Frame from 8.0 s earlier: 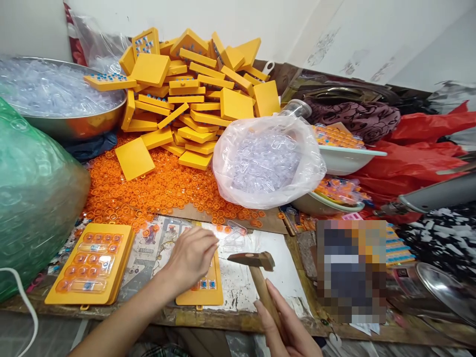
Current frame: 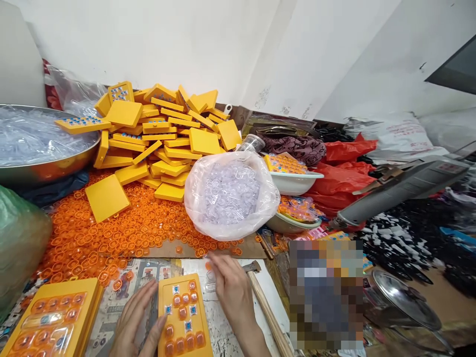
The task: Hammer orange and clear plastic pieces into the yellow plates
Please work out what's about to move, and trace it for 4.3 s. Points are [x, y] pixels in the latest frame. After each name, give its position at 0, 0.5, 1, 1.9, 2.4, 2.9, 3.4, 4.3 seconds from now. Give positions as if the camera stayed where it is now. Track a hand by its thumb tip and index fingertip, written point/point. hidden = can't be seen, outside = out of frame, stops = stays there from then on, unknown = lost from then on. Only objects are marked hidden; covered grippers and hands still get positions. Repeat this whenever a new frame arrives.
yellow plastic plate with blue squares: [183, 317] [180, 318] [182, 315] [172, 323] [179, 321] [174, 315] [173, 308] [172, 310]
clear oblong plastic cover: hidden [174, 271] [255, 270] [172, 300] [180, 302] [170, 298] [166, 284] [166, 285]
left hand: [157, 310]/[155, 283] [164, 300]/[161, 276] [171, 300]/[157, 274] [164, 305]/[168, 280] [166, 308]/[168, 283] [152, 285]/[155, 276] [164, 281]/[172, 280] [172, 297]/[166, 276]
right hand: [212, 264]/[203, 253] [185, 282]/[182, 271] [252, 276]/[252, 265] [181, 299]/[175, 293] [184, 303]/[186, 288] [218, 276]/[221, 259] [216, 288]/[218, 270] [224, 280]/[222, 274]

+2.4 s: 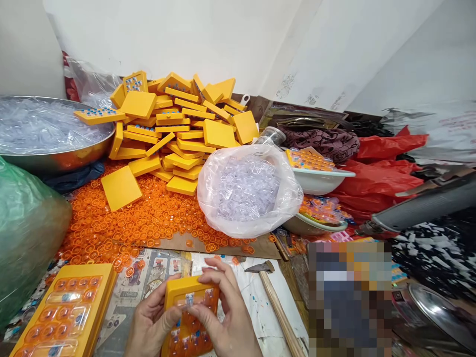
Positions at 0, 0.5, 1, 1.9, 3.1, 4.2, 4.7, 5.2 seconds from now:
yellow plastic plate with blue squares: [190, 317] [183, 309] [182, 302] [182, 304] [191, 313] [168, 327] [166, 326] [164, 317]
clear oblong plastic cover: [190, 298] [179, 292] [176, 278] [176, 280] [187, 275] [164, 295] [162, 291] [160, 284]
left hand: [177, 302]/[178, 277] [162, 278]/[165, 269] [174, 275]/[182, 274] [183, 292]/[176, 270] [193, 309]/[189, 271] [168, 320]/[174, 295] [156, 306]/[166, 290] [161, 314]/[169, 280]
right hand: [195, 299]/[197, 285] [230, 276]/[233, 258] [226, 287]/[230, 269] [236, 280]/[233, 274] [271, 197]/[266, 188] [128, 270]/[132, 262] [134, 266]/[135, 256] [203, 254]/[198, 248]

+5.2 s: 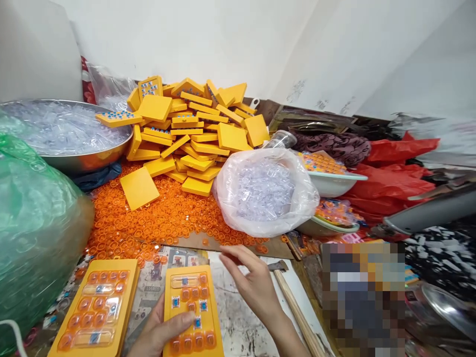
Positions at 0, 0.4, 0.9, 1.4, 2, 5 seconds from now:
yellow plastic plate with blue squares: [191, 312] [194, 304] [201, 299] [197, 297] [196, 299] hidden
clear oblong plastic cover: [185, 282] [187, 273] [194, 269] [191, 274] [190, 274] hidden
clear oblong plastic cover: hidden hidden [246, 278] [204, 310] [202, 307] hidden
left hand: [193, 309]/[190, 279] [202, 299]/[185, 277] [214, 317]/[194, 270] [208, 302]/[194, 277] [206, 301]/[193, 276] unknown
right hand: [225, 254]/[219, 249] [239, 274]/[239, 265] [244, 287]/[242, 271] [215, 307]/[220, 299] [229, 275]/[233, 265] outside

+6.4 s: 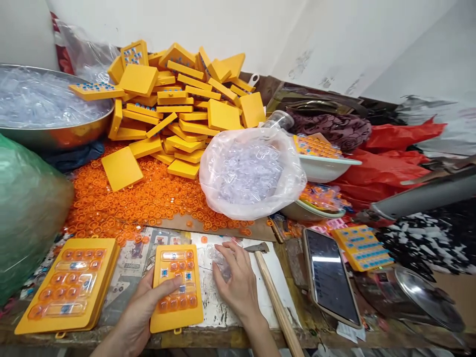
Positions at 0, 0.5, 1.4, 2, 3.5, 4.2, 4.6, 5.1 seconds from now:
yellow plastic plate with blue squares: [177, 287] [175, 286] [178, 293] [179, 294] [178, 287] [173, 290] [168, 291] [163, 288]
clear oblong plastic cover: [173, 256] [172, 257] [177, 265] [177, 278] [168, 271] [167, 287] hidden hidden
clear oblong plastic cover: [182, 289] [180, 291] hidden hidden [194, 303] [186, 314] [178, 316] [174, 316]
left hand: [185, 274]/[177, 257] [181, 276]/[175, 256] [188, 291]/[182, 267] [189, 295]/[176, 282] [169, 273]/[169, 257] [172, 277]/[169, 263] [169, 278]/[162, 256] [163, 275]/[155, 254]
right hand: [219, 262]/[215, 246] [222, 281]/[218, 273] [194, 294]/[189, 285] [195, 291]/[211, 298] [267, 150]/[261, 146] [189, 286]/[192, 280] [182, 295]/[188, 261] [187, 295]/[195, 289]

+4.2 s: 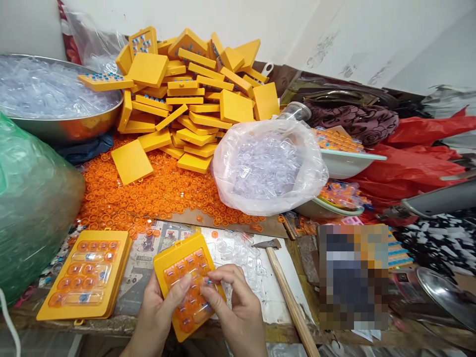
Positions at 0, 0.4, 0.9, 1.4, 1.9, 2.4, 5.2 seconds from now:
yellow plastic plate with blue squares: [189, 286] [185, 286] [180, 284] [181, 284] [163, 275] [99, 263] hidden
clear oblong plastic cover: [183, 283] hidden hidden hidden [152, 275] [86, 257] hidden
clear oblong plastic cover: [204, 310] [196, 312] [193, 312] [188, 313] [166, 307] [98, 291] hidden
left hand: [189, 273]/[183, 259] [187, 274]/[176, 252] [182, 271]/[170, 249] [185, 267]/[178, 250] [135, 244]/[142, 228] [88, 300]/[43, 262] unknown
right hand: [205, 282]/[208, 276] [200, 292]/[203, 257] [204, 291]/[212, 285] [195, 285]/[214, 276] [179, 270]/[193, 242] [119, 254]/[144, 224] unknown

